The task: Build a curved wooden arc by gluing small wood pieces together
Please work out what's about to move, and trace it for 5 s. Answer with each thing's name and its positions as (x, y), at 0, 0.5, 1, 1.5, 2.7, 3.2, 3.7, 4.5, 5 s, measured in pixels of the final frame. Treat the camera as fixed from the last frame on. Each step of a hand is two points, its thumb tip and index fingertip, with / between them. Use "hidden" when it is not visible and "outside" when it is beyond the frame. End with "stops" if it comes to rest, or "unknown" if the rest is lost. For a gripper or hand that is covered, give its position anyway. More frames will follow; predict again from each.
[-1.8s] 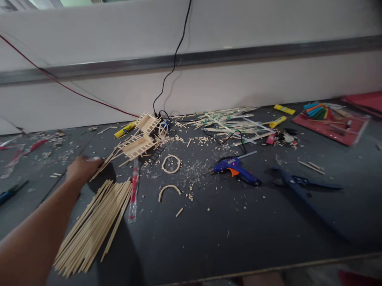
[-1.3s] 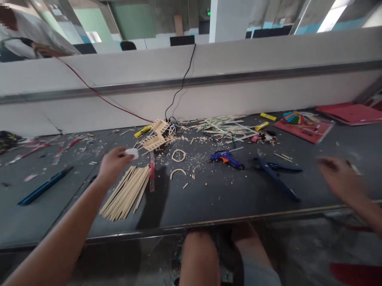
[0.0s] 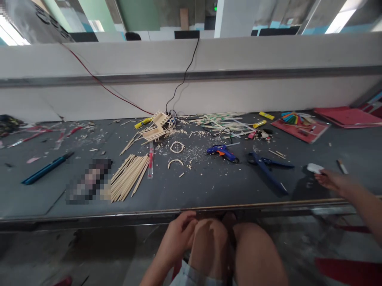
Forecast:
curved wooden arc: (175, 161) (177, 161) (181, 156) (183, 163) (170, 172) (167, 170) stops
short wooden stick: (181, 175) (181, 175) (181, 175) (181, 175) (181, 175) (183, 173) (191, 182) (206, 188) (200, 183)
left hand: (197, 222)/(199, 216) (173, 165)/(175, 159) (176, 159)/(178, 159) (183, 164)/(185, 163) (171, 170)/(172, 176) (181, 174)/(181, 172) (188, 180)/(191, 183) (203, 189)/(206, 192) (199, 183)/(201, 185)

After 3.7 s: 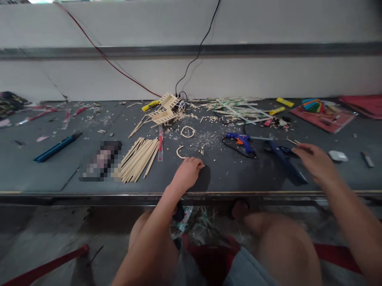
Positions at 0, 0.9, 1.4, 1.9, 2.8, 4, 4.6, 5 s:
dark blue cutters: (286, 156) (286, 156) (286, 156) (298, 154) (220, 162) (214, 162) (217, 161) (222, 160)
short wooden stick: (203, 166) (220, 173) (213, 167) (212, 162) (205, 158) stops
left hand: (201, 164)/(203, 168) (218, 174)/(220, 176) (213, 167)/(214, 170) (211, 163)/(212, 167) (208, 157)/(209, 162) (205, 157)/(208, 167) (208, 157)/(210, 165) (209, 158)/(211, 167)
right hand: (293, 147)/(295, 146) (241, 162)/(242, 154) (294, 154)/(303, 150) (303, 156)/(311, 158) (227, 174)/(229, 161) (218, 170)/(223, 173) (219, 168)/(227, 177) (225, 167)/(233, 175)

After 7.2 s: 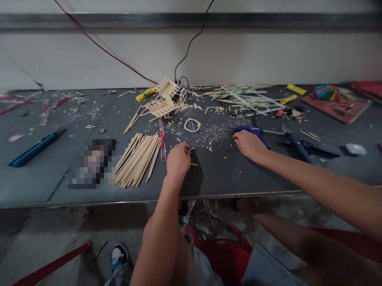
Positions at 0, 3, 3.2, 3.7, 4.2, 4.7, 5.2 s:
curved wooden arc: (190, 157) (203, 161) (200, 160) (201, 157) (206, 149) (206, 157) (209, 151)
blue hot glue gun: (253, 131) (255, 132) (254, 132) (258, 123) (262, 129) (250, 134) (253, 146)
left hand: (188, 152)/(190, 149) (203, 153)/(203, 151) (202, 153)/(202, 152) (203, 150)/(202, 149) (206, 144)/(206, 140) (208, 151)/(208, 152) (208, 145)/(209, 146)
right hand: (236, 140)/(233, 141) (254, 137)/(258, 139) (252, 142)/(254, 141) (255, 138)/(251, 135) (251, 136)/(250, 137) (241, 141)/(241, 142) (239, 157)/(244, 162)

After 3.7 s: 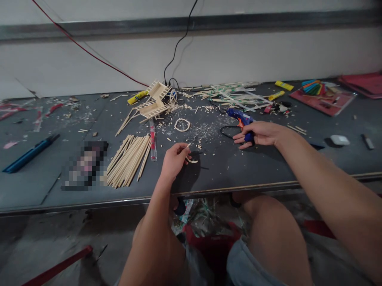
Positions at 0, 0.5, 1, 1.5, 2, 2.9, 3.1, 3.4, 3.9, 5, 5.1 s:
curved wooden arc: (187, 156) (191, 149) (191, 158) (193, 153) (194, 153) (193, 154) (193, 154) (188, 152) (176, 153) (270, 172) (268, 170)
blue hot glue gun: (243, 120) (246, 125) (234, 130) (235, 141) (233, 143) (234, 142) (234, 141) (234, 141) (243, 132) (216, 146) (215, 145)
left hand: (190, 148)/(190, 148) (193, 143)/(194, 139) (195, 150)/(196, 150) (194, 144)/(196, 144) (193, 144)/(196, 143) (193, 144)/(196, 143) (193, 144)/(195, 143) (189, 143)/(190, 142) (178, 145)/(180, 144) (261, 172)/(274, 175) (261, 170)/(274, 174)
right hand: (241, 135)/(238, 132) (236, 133)/(235, 134) (226, 138)/(227, 139) (223, 154)/(230, 158) (221, 156)/(233, 164) unknown

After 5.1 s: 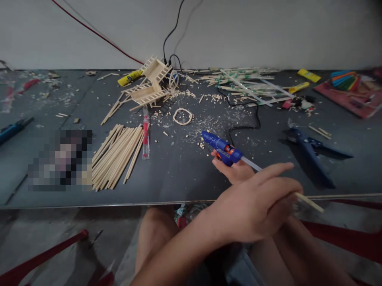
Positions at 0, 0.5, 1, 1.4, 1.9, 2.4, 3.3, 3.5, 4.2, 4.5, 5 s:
curved wooden arc: (307, 200) (289, 178) (236, 171) (189, 156) (191, 158) (191, 158) (175, 171) (174, 174) (173, 157) (194, 154) (211, 155)
blue hot glue gun: (223, 148) (223, 148) (236, 138) (247, 149) (245, 148) (244, 149) (251, 137) (256, 133) stops
tiny wood piece: hidden hidden hidden hidden hidden hidden hidden hidden (206, 119) (211, 143) (216, 141)
left hand: (297, 201)/(314, 207) (287, 181)/(301, 183) (236, 157)/(241, 156) (188, 145)/(191, 144) (193, 145)/(194, 145) (192, 146)/(195, 145) (182, 162)/(186, 165) (183, 164)/(187, 168) (176, 146)/(179, 147) (195, 144)/(199, 144) (213, 144)/(216, 145)
right hand: (214, 160)/(215, 155) (212, 167)/(219, 150) (222, 151)/(222, 149) (231, 159)/(234, 163) (227, 160)/(234, 167) (227, 161)/(232, 167) (234, 131)/(233, 126) (191, 137)/(189, 135) (207, 119)/(206, 121) (211, 144)/(210, 145) (218, 143)/(216, 144)

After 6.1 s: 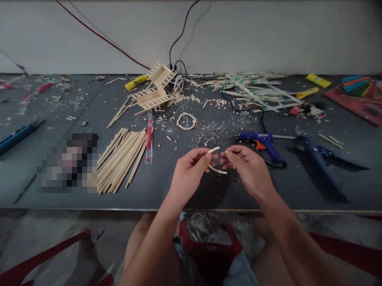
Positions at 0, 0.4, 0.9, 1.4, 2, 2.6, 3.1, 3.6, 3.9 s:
curved wooden arc: (210, 164) (211, 172) stops
left hand: (213, 154)/(214, 154) (214, 160)/(218, 162) stops

